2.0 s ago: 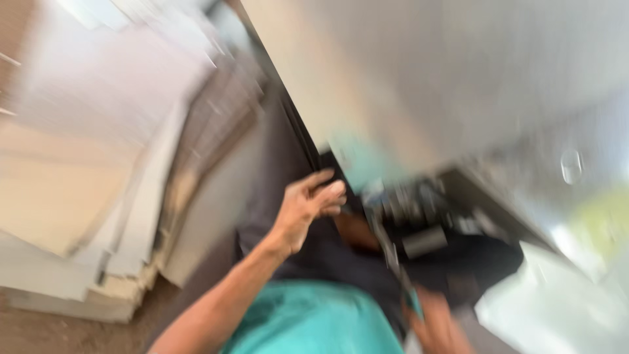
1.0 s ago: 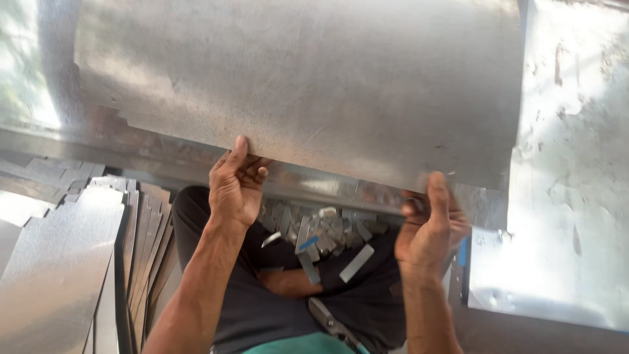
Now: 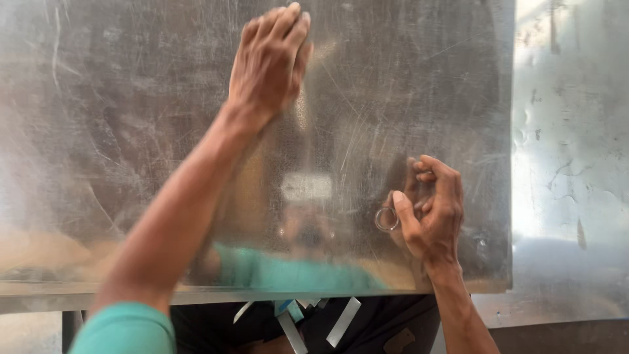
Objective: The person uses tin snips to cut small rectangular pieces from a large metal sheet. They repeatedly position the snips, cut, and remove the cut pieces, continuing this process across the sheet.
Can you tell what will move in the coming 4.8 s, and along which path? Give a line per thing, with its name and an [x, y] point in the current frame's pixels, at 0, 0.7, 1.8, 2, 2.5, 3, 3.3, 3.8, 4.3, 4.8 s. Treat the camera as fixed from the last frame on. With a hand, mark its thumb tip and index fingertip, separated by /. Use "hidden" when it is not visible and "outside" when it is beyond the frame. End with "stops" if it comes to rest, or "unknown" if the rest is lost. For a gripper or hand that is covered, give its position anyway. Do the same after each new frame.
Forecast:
large scratched metal sheet: [265, 148] [265, 148] [254, 244] [245, 263] [255, 267] [258, 283] [255, 287] [251, 282] [348, 275] [313, 294]
small dark marking gauge: hidden [515, 296] outside outside outside outside outside hidden hidden hidden
left hand: [318, 32]/[309, 4] [274, 282]/[271, 254] [356, 346]/[418, 343] outside/[412, 346] outside/[421, 348] outside/[424, 349] outside/[418, 345] [374, 349]/[418, 341] outside outside
right hand: [400, 193]/[422, 159] [507, 297]/[532, 275] outside outside outside outside outside outside outside outside

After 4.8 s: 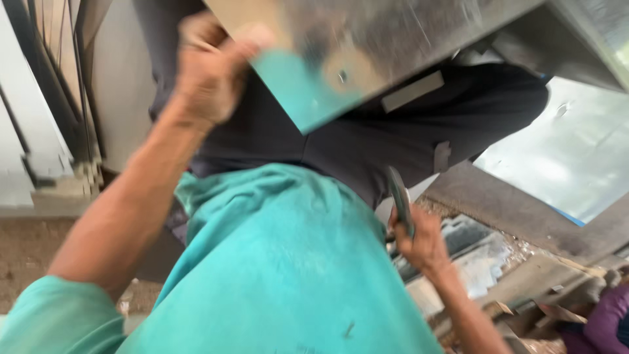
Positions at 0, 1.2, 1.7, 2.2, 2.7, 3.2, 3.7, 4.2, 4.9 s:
large scratched metal sheet: [364, 44] [332, 28] [444, 50] [443, 58] [450, 45] [460, 31] [451, 11] [477, 5] [434, 25]
teal-handled tin snips: [401, 205] [421, 143] [423, 169] [421, 163] [453, 156] [474, 147] [449, 163] [409, 145] [440, 180]
left hand: [278, 37]/[277, 20] [302, 84]/[307, 79] [454, 118]/[448, 109] [447, 120]/[442, 113] [447, 131]/[441, 124] [452, 124]/[449, 120] [464, 114]/[459, 106] [473, 115]/[472, 107] [472, 122]/[464, 114]
right hand: [401, 225]/[394, 217] [407, 194]/[391, 180] [377, 216]/[374, 172] [374, 193]/[368, 178] [394, 179]/[390, 162] [424, 161]/[406, 160] [389, 185]/[396, 145] [364, 164]/[364, 147] [383, 213]/[382, 208]

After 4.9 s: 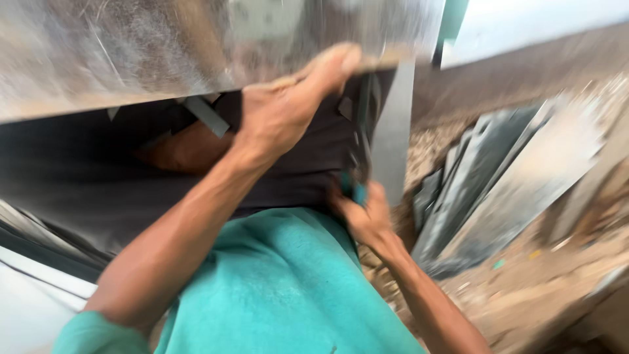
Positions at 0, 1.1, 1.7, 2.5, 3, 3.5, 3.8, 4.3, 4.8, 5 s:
large scratched metal sheet: [197, 44] [119, 103] [177, 64] [152, 68] [109, 93] [105, 88] [88, 94] [61, 110] [164, 64] [145, 68]
teal-handled tin snips: [361, 148] [341, 158] [359, 153] [348, 139] [270, 148] [264, 149] [257, 148] [329, 144] [324, 135] [323, 133]
rectangular metal offcut: hidden [175, 145] [229, 108] hidden hidden hidden hidden hidden hidden hidden
narrow metal offcut: hidden hidden hidden hidden [183, 149] [197, 156] [172, 173] [156, 122] stops
left hand: [338, 77]/[336, 64] [188, 194]/[149, 142] [249, 129]/[233, 113] [215, 173]/[194, 132] [174, 182]/[123, 145] [177, 188]/[130, 141] [158, 201]/[137, 166] [158, 148]/[174, 137] [295, 78]/[300, 63] [217, 78]/[234, 69]
right hand: [339, 204]/[337, 199] [387, 206]/[367, 177] [386, 209]/[369, 180] [381, 198]/[353, 159] [314, 199]/[286, 158] [297, 181]/[293, 175] [292, 178]/[291, 171] [339, 207]/[327, 192] [314, 193]/[306, 181] [316, 192]/[308, 186]

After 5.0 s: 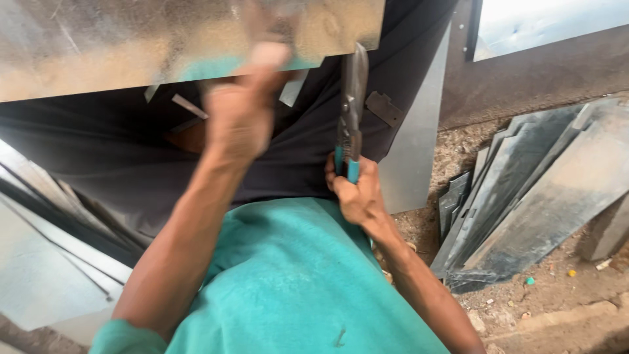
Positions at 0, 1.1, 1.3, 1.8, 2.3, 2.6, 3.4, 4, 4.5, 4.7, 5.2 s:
large scratched metal sheet: [187, 39] [167, 45] [160, 31] [121, 10] [141, 11] [148, 20] [1, 77] outside [60, 110] [62, 119] [56, 121]
teal-handled tin snips: [351, 123] [311, 104] [324, 94] [315, 96] [360, 134] [357, 157] [160, 137] [94, 130] [199, 120] [194, 122] [160, 136]
left hand: [252, 58]/[267, 52] [218, 75]/[230, 61] [253, 57]/[262, 48] [303, 49]/[306, 38] [351, 37]/[332, 26] [324, 86]/[292, 13] [74, 97]/[88, 82] [115, 112]/[140, 88] [213, 74]/[214, 56] [224, 82]/[219, 59] [210, 66]/[210, 47]
right hand: [341, 183]/[332, 177] [386, 150]/[376, 143] [362, 170]/[349, 153] [280, 165]/[280, 162] [380, 182]/[378, 174] [401, 179]/[397, 159] [351, 129]/[330, 111] [323, 94]/[313, 90] [289, 184]/[285, 169] [272, 173]/[270, 165] [261, 165]/[260, 159]

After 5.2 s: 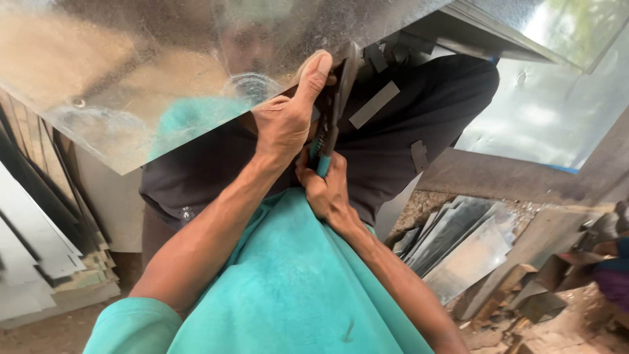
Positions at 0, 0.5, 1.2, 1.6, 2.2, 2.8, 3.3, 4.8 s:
large scratched metal sheet: [187, 54] [191, 30] [200, 33] [200, 33] [200, 36] [216, 12] outside [290, 65]
teal-handled tin snips: [332, 118] [373, 184] [371, 203] stops
left hand: [318, 74]/[319, 60] [345, 49]/[346, 47] [347, 99]/[336, 52] outside [23, 42]/[2, 16] [2, 40]/[5, 52] [68, 192]/[40, 158] [363, 103]/[362, 112]
right hand: [307, 171]/[306, 166] [381, 215]/[382, 210] [338, 100]/[351, 72] [258, 100]/[258, 65] [235, 102]/[226, 78] [395, 41]/[359, 19] [338, 82]/[332, 103] [393, 155]/[383, 139]

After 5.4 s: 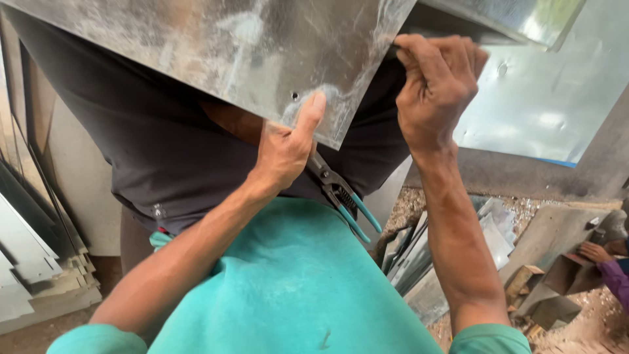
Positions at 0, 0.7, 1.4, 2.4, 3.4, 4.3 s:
large scratched metal sheet: [246, 49] [243, 77] [273, 44] [283, 60] outside outside
teal-handled tin snips: [338, 193] [338, 193] [348, 209] [370, 157] [277, 128] [258, 117]
small metal corner offcut: hidden hidden hidden hidden [209, 98] [216, 114]
left hand: [313, 112]/[318, 126] [318, 110]/[331, 86] [355, 100]/[357, 100] [378, 106]/[376, 101] [200, 100]/[210, 101] [204, 108]/[214, 116]
right hand: [394, 55]/[397, 47] [359, 150]/[354, 128] [361, 225]/[357, 218] [347, 209]/[337, 202] [322, 173]/[298, 148] [297, 153]/[292, 148]

